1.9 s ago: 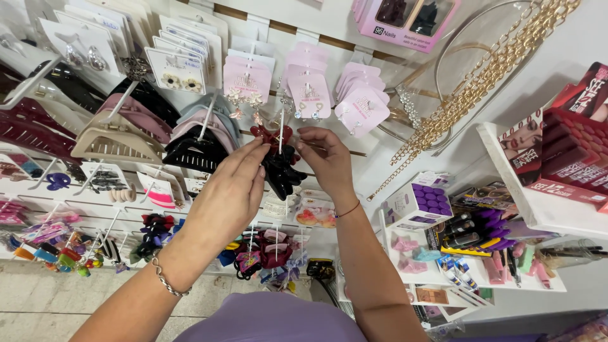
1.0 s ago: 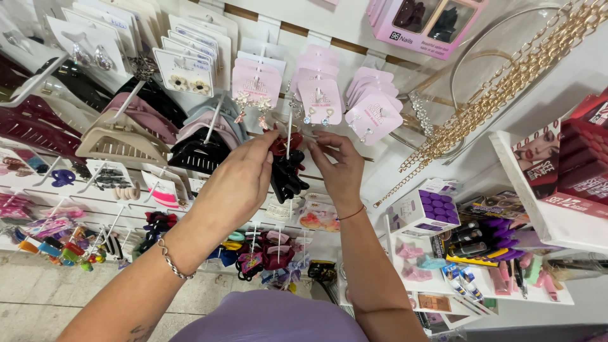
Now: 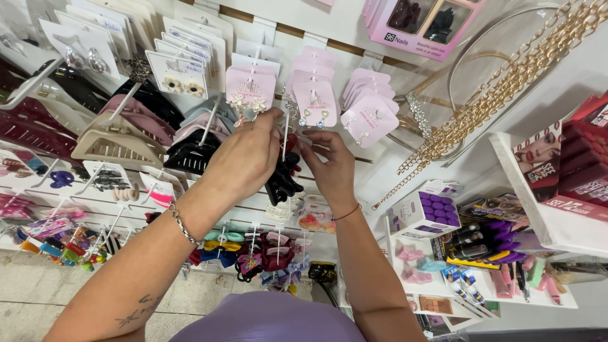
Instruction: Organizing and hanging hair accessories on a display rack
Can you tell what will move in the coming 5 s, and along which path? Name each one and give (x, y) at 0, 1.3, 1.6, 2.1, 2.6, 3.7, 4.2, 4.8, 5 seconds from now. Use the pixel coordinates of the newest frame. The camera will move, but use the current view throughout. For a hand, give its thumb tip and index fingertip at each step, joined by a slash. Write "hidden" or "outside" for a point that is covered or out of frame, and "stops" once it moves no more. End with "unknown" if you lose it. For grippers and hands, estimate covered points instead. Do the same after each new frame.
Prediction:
dark red star-shaped claw clip: (290, 144) (278, 142) (276, 140) (277, 146) stops
left hand: (278, 136)/(279, 115) (294, 170)/(282, 150) (289, 169)/(278, 144) (281, 206)/(255, 165) (289, 196)/(256, 145) (274, 196)/(264, 142) (281, 199)/(261, 143) (282, 196)/(266, 146) (290, 199)/(261, 148)
right hand: (300, 143)/(311, 138) (294, 135)/(305, 133) (293, 139)/(305, 138) (312, 169)/(314, 163) (291, 181)/(301, 161) (302, 168)/(306, 162) (299, 172)/(302, 167) (301, 180)/(302, 174) (304, 179)/(305, 175)

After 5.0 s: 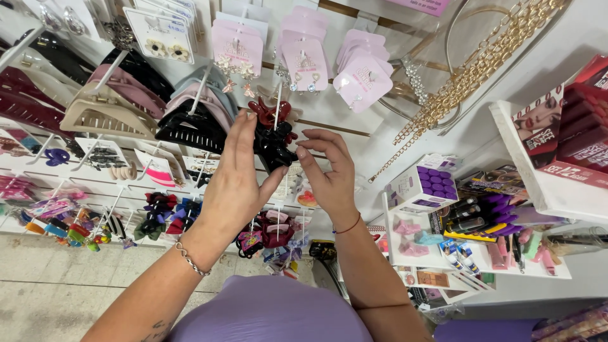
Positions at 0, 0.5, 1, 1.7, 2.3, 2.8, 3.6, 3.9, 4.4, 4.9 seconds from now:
left hand: (286, 168)/(254, 114) (286, 175)/(250, 120) (297, 168)/(267, 117) (279, 133)/(272, 120) (286, 130)/(275, 120) (285, 146)/(269, 121) (265, 221)/(267, 212) (267, 233)/(267, 226) (254, 240)/(254, 235) (262, 278)/(261, 274)
right hand: (299, 148)/(300, 144) (307, 141)/(311, 134) (288, 122)/(307, 104) (301, 115)/(312, 106) (316, 111)/(282, 100) (333, 136)/(278, 124) (337, 184)/(317, 181) (315, 202)/(298, 197) (295, 216)/(285, 210) (295, 258)/(283, 252)

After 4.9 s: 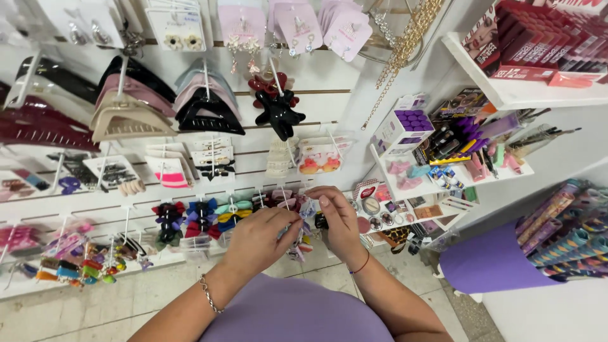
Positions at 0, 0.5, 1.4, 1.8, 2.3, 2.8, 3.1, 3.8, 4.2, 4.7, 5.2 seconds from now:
black star-shaped claw clip: (278, 114) (278, 114) (278, 114) (278, 114) (278, 114) (287, 117) (292, 119) (292, 119) (289, 118) stops
dark red star-shaped claw clip: (272, 88) (272, 88) (272, 88) (272, 88) (272, 88) (272, 88) (284, 90) stops
left hand: (300, 222)/(299, 218) (358, 315)/(352, 311) (285, 301)/(281, 292) (245, 251)/(242, 246) (268, 194)/(263, 179) (281, 109)/(280, 97) (277, 92)/(278, 81) (272, 97)/(277, 85) (270, 98)/(274, 82) (276, 102)/(275, 91) (277, 105)/(274, 93)
right hand: (323, 197)/(310, 196) (379, 283)/(364, 280) (305, 254)/(294, 251) (287, 190)/(295, 175) (297, 156)/(304, 139) (273, 154)/(287, 148) (276, 149)/(289, 147) (286, 146)/(294, 145) (286, 143)/(288, 148) (282, 138)/(272, 147) (287, 135)/(297, 121)

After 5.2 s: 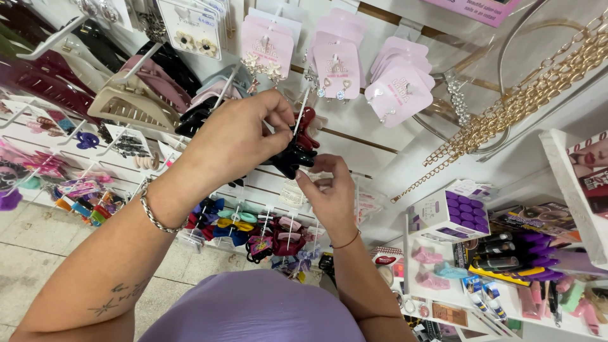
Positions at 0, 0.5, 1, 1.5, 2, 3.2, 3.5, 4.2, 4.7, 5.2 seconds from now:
black star-shaped claw clip: (293, 159) (295, 159) (296, 163) (298, 161) (310, 160) (286, 156) (287, 152) (283, 150) (283, 150) hidden
left hand: (285, 140)/(289, 124) (288, 138)/(290, 124) (286, 135)/(288, 127) (284, 132)/(287, 128) (287, 137)/(288, 130) (286, 174)/(269, 128) (288, 178)/(266, 129) (269, 182)/(249, 131) (282, 281)/(287, 266) outside
right hand: (298, 172)/(317, 160) (311, 157)/(317, 140) (315, 156)/(312, 141) (313, 151)/(309, 135) (356, 173)/(328, 154) (339, 160)/(331, 151) (340, 151)/(338, 138) (351, 163)/(343, 148) (326, 287)/(331, 262) outside

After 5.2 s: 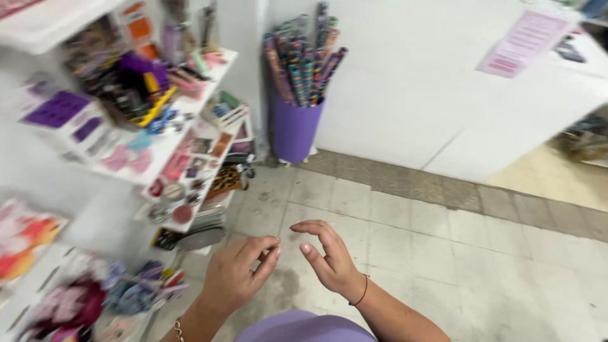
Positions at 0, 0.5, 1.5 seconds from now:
left hand: (277, 251)/(277, 244) (433, 196)/(432, 192) outside
right hand: (304, 245)/(296, 230) (491, 197)/(479, 191) outside

